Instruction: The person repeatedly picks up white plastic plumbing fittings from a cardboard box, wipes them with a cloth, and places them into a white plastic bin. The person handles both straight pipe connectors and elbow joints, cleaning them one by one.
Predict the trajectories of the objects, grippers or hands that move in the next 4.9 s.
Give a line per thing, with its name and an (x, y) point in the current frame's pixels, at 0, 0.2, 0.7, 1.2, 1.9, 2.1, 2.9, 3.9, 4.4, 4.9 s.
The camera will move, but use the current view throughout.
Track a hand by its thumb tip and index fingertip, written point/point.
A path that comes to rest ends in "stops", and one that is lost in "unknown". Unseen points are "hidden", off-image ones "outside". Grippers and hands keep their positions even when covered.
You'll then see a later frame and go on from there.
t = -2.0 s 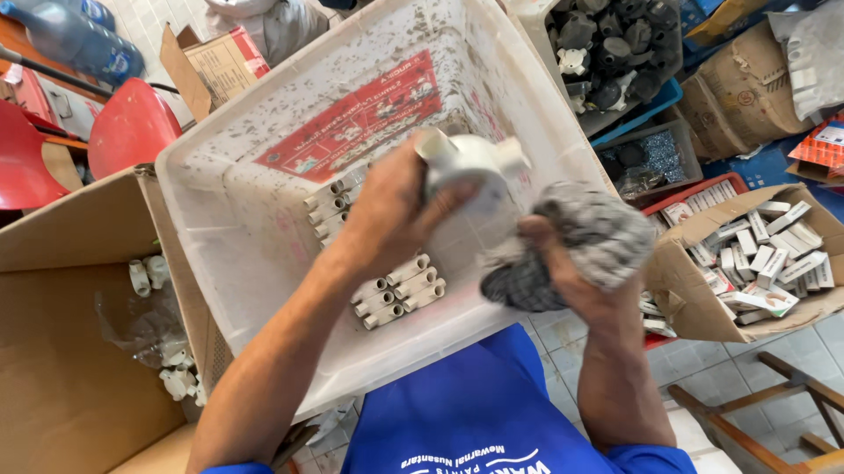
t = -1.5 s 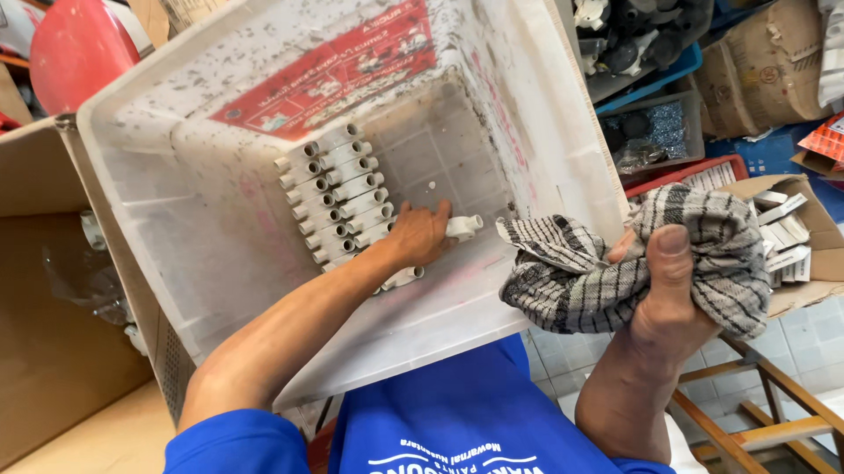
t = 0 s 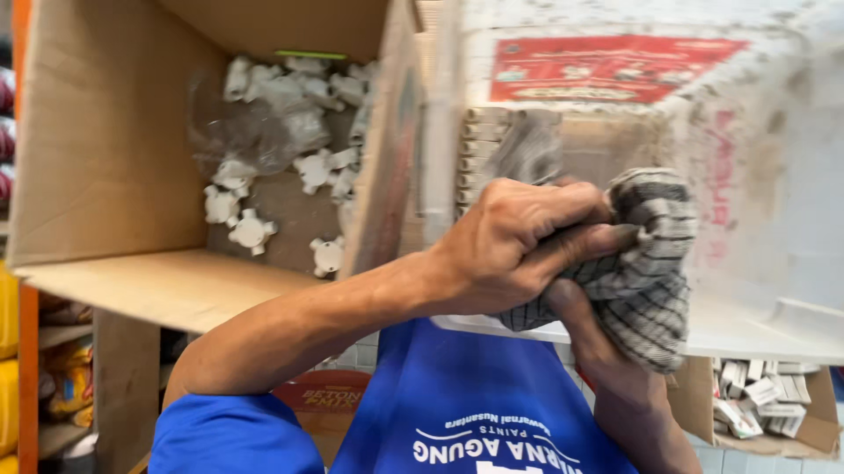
checkered cloth: (633, 263) (449, 266) (433, 285) (387, 288) outside outside outside outside (632, 213) (405, 211)
white round pipe fitting: hidden hidden hidden (293, 226) (621, 282) (680, 228) (622, 245) (640, 263) (620, 261) (596, 260)
left hand: (614, 252)/(583, 251) (410, 241)/(408, 233) (337, 294)/(332, 249) (293, 248)/(256, 249) (629, 312)/(635, 275) (717, 233)/(711, 195) (628, 258)/(626, 237) (672, 257)/(666, 239) (621, 194)/(592, 223) (359, 205)/(333, 200)
right hand: (562, 282)/(601, 202) (434, 263)/(438, 225) (418, 272)/(455, 227) (328, 331)/(353, 277) outside/(755, 281) outside/(839, 285) outside outside (619, 261)/(612, 205) (414, 222)/(427, 192)

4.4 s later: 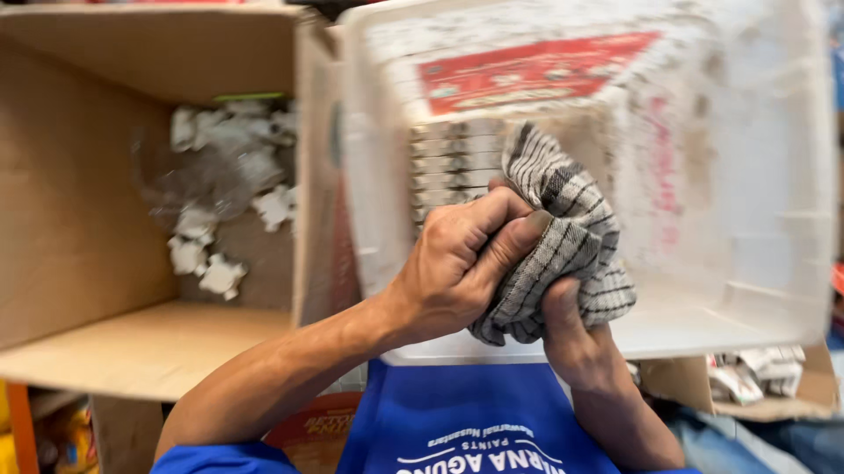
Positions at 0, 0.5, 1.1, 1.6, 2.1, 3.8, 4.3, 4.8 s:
checkered cloth: (561, 237) (346, 254) (389, 256) (300, 250) (352, 274) (571, 266) (611, 258) (790, 332)
white round pipe fitting: hidden hidden hidden (205, 233) hidden (508, 291) (563, 239) (640, 189)
left hand: (535, 229)/(517, 257) (291, 261)/(270, 255) (338, 241)/(334, 226) (195, 255)/(198, 228) (271, 340)/(276, 272) (525, 368)/(559, 245) (557, 275)/(543, 260) (616, 221)/(616, 178)
right hand: (557, 285)/(552, 222) (360, 262)/(375, 226) (404, 250)/(417, 242) (333, 295)/(355, 255) (313, 329)/(317, 268) (470, 340)/(498, 283) (532, 294)/(572, 242) outside

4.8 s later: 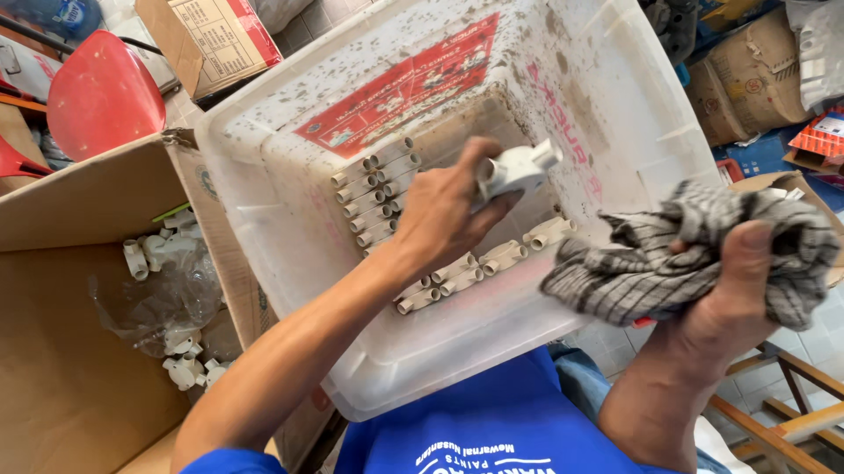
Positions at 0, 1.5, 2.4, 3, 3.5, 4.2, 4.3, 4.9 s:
checkered cloth: (692, 257) (635, 225) (199, 335) (317, 257) (230, 289) (203, 242) (184, 261) (516, 184)
white round pipe fitting: (514, 171) (502, 250) (457, 262) stops
white round four-way pipe fitting: hidden hidden hidden hidden (179, 306) (216, 262) (233, 278) (365, 258)
left hand: (511, 206)/(493, 168) (512, 259)/(512, 237) (228, 291)/(217, 282) (258, 277)/(259, 267) (187, 286)/(201, 271) (174, 270)/(176, 231) (176, 260)/(196, 219) (339, 271)/(276, 177)
right hand: (739, 224)/(765, 220) (572, 228)/(575, 198) (193, 381)/(168, 366) (264, 312)/(277, 307) (126, 339)/(182, 317) (166, 287)/(216, 244) (185, 374)/(195, 274) (489, 226)/(465, 189)

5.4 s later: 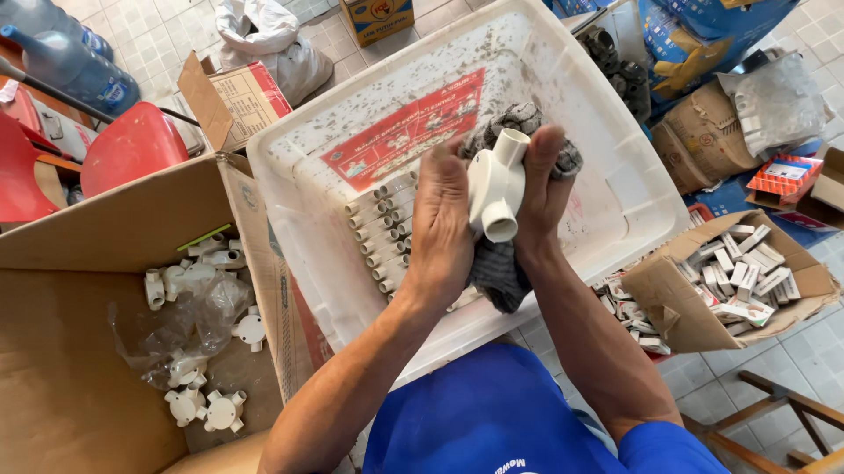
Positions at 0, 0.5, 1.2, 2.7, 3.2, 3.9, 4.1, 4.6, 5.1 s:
checkered cloth: (512, 211) (532, 184) (463, 195) (530, 202) (498, 211) (584, 155) (624, 147) (614, 155) (610, 156)
white round four-way pipe fitting: (496, 187) (440, 173) (394, 160) (404, 183) (443, 238) (485, 142) (489, 199) (488, 248) (487, 255)
left hand: (448, 172)/(485, 156) (446, 171)/(464, 166) (395, 151)/(408, 177) (370, 154)/(423, 157) (461, 280)/(487, 208) (480, 153)/(483, 133) (484, 222)/(481, 201) (476, 260)/(475, 256) (476, 267)/(476, 264)
right hand: (542, 151)/(524, 142) (520, 81)/(511, 118) (458, 250)/(457, 228) (548, 152)/(528, 165) (467, 213)/(478, 206) (542, 143)/(563, 130) (584, 138)/(611, 124) (571, 164)/(591, 149) (567, 166)/(586, 148)

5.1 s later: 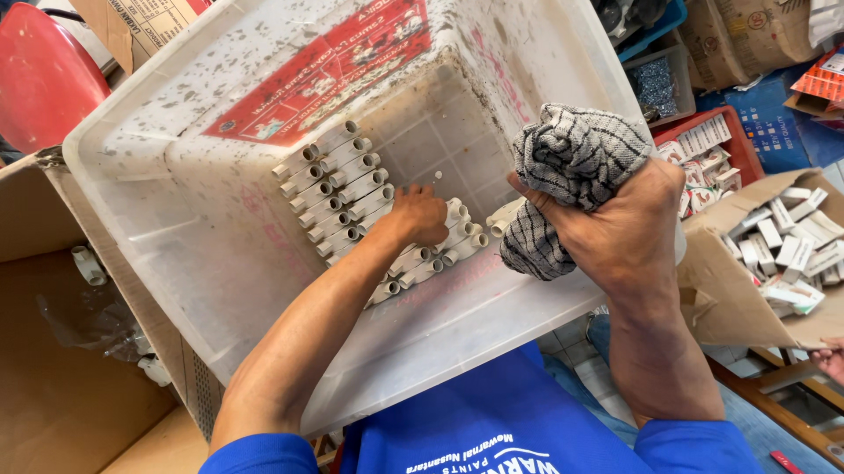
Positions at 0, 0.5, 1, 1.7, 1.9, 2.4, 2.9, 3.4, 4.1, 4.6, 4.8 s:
checkered cloth: (574, 171) (558, 171) (210, 320) (158, 300) (156, 303) outside (213, 295) (360, 248) (423, 266) (461, 251) (485, 258)
white round pipe fitting: hidden hidden hidden hidden hidden (33, 396) (96, 292) (251, 303) (362, 206) (328, 169) (221, 144)
left hand: (433, 235)/(437, 224) (446, 217)/(453, 195) (199, 346)/(181, 366) (268, 330)/(245, 270) (253, 338)/(242, 283) (34, 429)/(92, 351) (139, 351)/(117, 287) (297, 391)/(271, 227) (335, 212)/(363, 201) (250, 182)/(275, 147) (163, 175)/(196, 140)
right hand: (510, 182)/(541, 153) (497, 181)/(525, 158) (214, 356)/(180, 305) (183, 332)/(184, 318) (178, 337)/(176, 324) (34, 458)/outside (185, 343)/(186, 301) (332, 271)/(340, 230) (413, 267)/(408, 231) (432, 250)/(467, 238) (460, 229)/(504, 221)

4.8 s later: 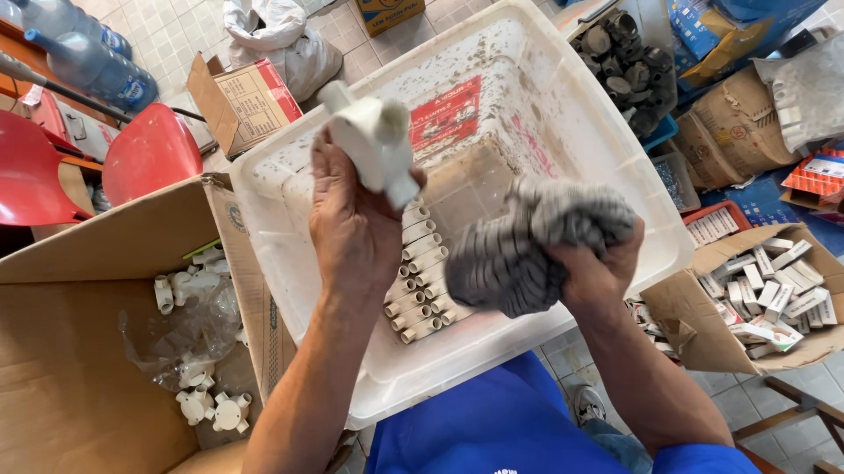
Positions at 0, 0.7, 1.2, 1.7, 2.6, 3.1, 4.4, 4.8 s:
checkered cloth: (541, 244) (520, 228) (516, 230) (555, 200) (577, 198) (522, 184) (242, 337) (235, 343)
white round pipe fitting: (372, 142) (450, 209) (453, 191) (504, 180) (482, 251) hidden (419, 277) (419, 277)
white round pipe fitting: hidden hidden hidden hidden hidden hidden (242, 328) (177, 391)
left hand: (335, 157)/(356, 140) (440, 207)/(457, 204) (441, 194)/(425, 163) (505, 216)/(506, 185) (471, 270)/(474, 258) (482, 206)/(513, 189) (265, 357)/(236, 315) (214, 404)/(162, 361)
right hand: (521, 221)/(555, 214) (520, 240)/(516, 235) (478, 243)/(491, 221) (537, 232)/(557, 216) (574, 217)/(581, 214) (481, 237)/(492, 183) (229, 375)/(230, 339) (214, 384)/(222, 369)

